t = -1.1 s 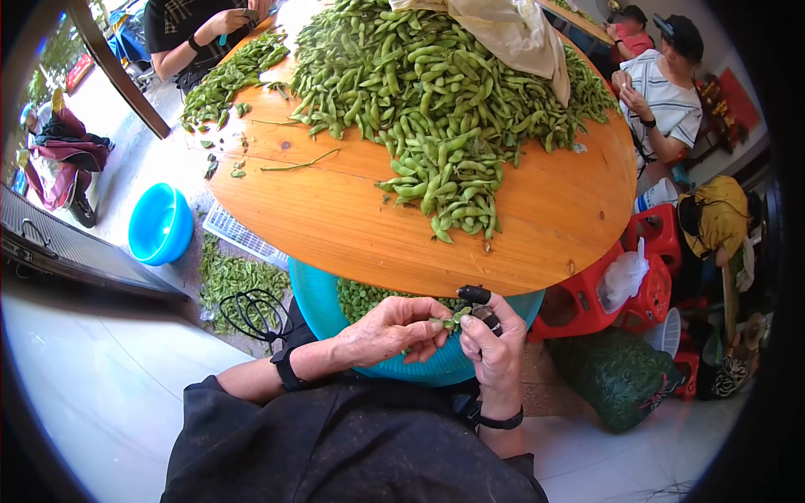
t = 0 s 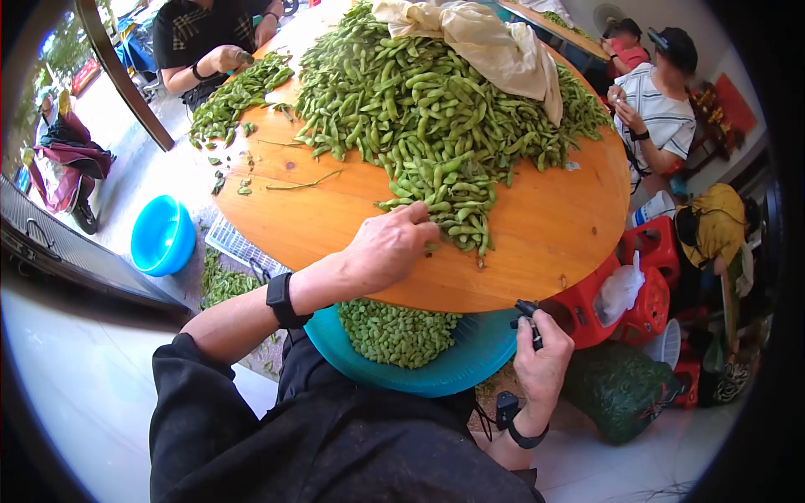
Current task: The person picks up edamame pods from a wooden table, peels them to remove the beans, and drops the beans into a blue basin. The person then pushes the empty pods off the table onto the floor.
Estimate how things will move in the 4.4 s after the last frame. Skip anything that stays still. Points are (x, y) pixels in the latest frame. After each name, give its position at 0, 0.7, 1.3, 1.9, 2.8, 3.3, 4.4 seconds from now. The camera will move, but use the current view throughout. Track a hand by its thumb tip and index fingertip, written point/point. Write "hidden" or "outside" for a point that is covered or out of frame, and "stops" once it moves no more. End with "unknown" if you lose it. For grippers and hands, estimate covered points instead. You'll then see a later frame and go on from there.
green edamame pod: hidden (446, 291) (450, 300) (448, 301) (476, 303) hidden hidden
left hand: (421, 247)/(432, 238) (439, 301)/(434, 298) (443, 305)/(433, 305) (447, 314)/(430, 310) (431, 330)/(457, 318) (442, 339)/(453, 267) (384, 213)/(392, 207)
right hand: (525, 320)/(527, 314) (460, 302)/(452, 297) (462, 308)/(452, 301) (456, 312)/(449, 307) (489, 317)/(486, 311) (575, 343)/(577, 335) (520, 327)/(522, 324)

